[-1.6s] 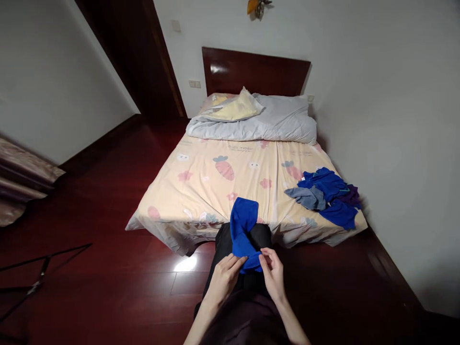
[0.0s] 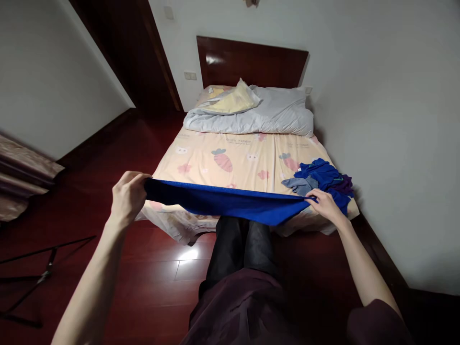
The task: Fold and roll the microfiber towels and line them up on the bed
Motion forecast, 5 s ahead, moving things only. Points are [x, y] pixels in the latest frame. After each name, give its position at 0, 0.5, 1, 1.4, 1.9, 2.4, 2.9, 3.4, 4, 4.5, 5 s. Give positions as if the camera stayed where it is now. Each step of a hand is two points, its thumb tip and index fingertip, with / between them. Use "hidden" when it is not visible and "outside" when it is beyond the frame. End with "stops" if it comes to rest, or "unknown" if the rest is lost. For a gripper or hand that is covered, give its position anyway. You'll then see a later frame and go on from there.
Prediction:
blue microfiber towel: [226, 202] [217, 195] [227, 194] [228, 156] [232, 180] [231, 186] stops
left hand: [147, 176]/[148, 178] [128, 185]/[138, 185] [156, 164]/[160, 166] [163, 153]/[172, 149] [178, 194]/[186, 192] [177, 202]/[185, 201] [217, 188]/[219, 180] [215, 189]/[217, 181] [205, 189]/[201, 182] [187, 170]/[188, 170] [192, 166]/[192, 163]
right hand: [305, 198]/[305, 199] [311, 186]/[309, 187] [290, 168]/[290, 169] [286, 156]/[283, 155] [278, 193]/[275, 193] [278, 201]/[275, 202] [218, 186]/[214, 180] [251, 184]/[248, 180] [268, 186]/[267, 180] stops

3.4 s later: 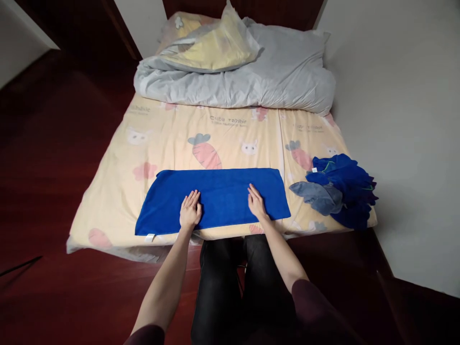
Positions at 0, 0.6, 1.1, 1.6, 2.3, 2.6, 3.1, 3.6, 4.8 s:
left hand: [198, 205]/[200, 191] [182, 206]/[175, 194] [150, 177]/[151, 174] [157, 169]/[158, 163] [167, 182]/[161, 172] [167, 182]/[161, 173] [168, 181]/[162, 173] [168, 182]/[162, 173] [154, 210]/[151, 199]
right hand: [250, 195]/[246, 187] [274, 195]/[272, 186] [273, 194]/[272, 185] [273, 194]/[272, 185] [268, 192]/[269, 183] [200, 190]/[198, 179] [265, 174]/[268, 166] [272, 187]/[276, 177] [274, 173]/[278, 168]

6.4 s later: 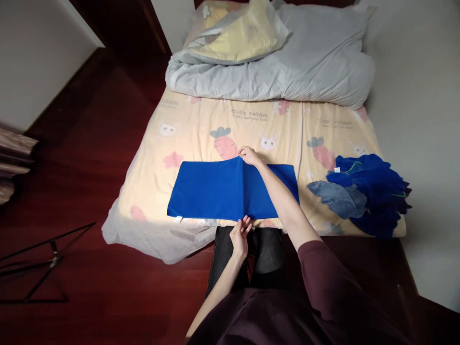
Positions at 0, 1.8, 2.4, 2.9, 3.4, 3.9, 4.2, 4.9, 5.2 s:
blue microfiber towel: [239, 189] outside [259, 318] [261, 175] [247, 197] [248, 197] [248, 199] [248, 208] [247, 207]
left hand: [240, 219]/[244, 219] [36, 234]/[83, 210] [177, 213]/[176, 204] [181, 141]/[179, 136] [223, 218]/[219, 220] [216, 215]/[215, 217] [220, 217]/[218, 220] [220, 228]/[217, 228] [218, 230]/[214, 232]
right hand: [240, 155]/[237, 154] [434, 264]/[396, 198] [341, 229]/[338, 208] [317, 161]/[322, 148] [274, 219]/[276, 218] [277, 218]/[283, 216] [274, 220]/[279, 218] [277, 228]/[281, 226] [276, 228]/[281, 225]

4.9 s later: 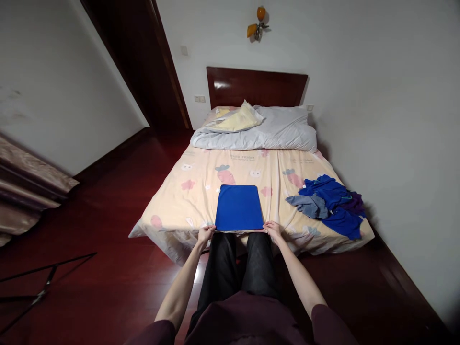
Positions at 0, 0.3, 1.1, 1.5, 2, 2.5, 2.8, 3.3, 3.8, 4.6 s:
right hand: [261, 225]/[266, 226] [261, 226]/[265, 225] [254, 192]/[258, 193] [254, 186]/[256, 187] [254, 186]/[254, 185] [254, 185]/[254, 183] [247, 188]/[247, 183] [249, 198]/[251, 192] [255, 222]/[257, 213] [261, 226]/[259, 219]

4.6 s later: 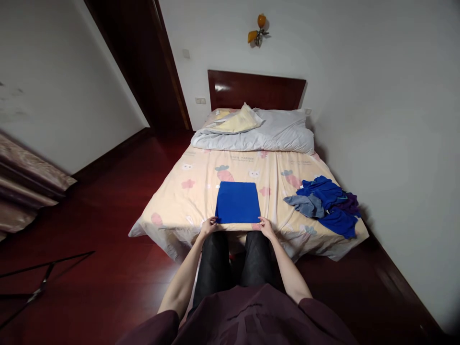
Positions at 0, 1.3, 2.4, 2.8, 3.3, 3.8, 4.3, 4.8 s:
left hand: [217, 224]/[218, 218] [216, 214]/[216, 216] [221, 223]/[223, 216] [220, 226]/[224, 216] [219, 225]/[223, 221] [216, 217]/[217, 215] [214, 219]/[214, 219] [215, 215]/[217, 211]
right hand: [260, 224]/[257, 218] [256, 214]/[258, 216] [254, 221]/[253, 215] [253, 224]/[251, 216] [255, 224]/[253, 220] [256, 218]/[257, 219] [258, 217]/[260, 222] [261, 214]/[259, 211]

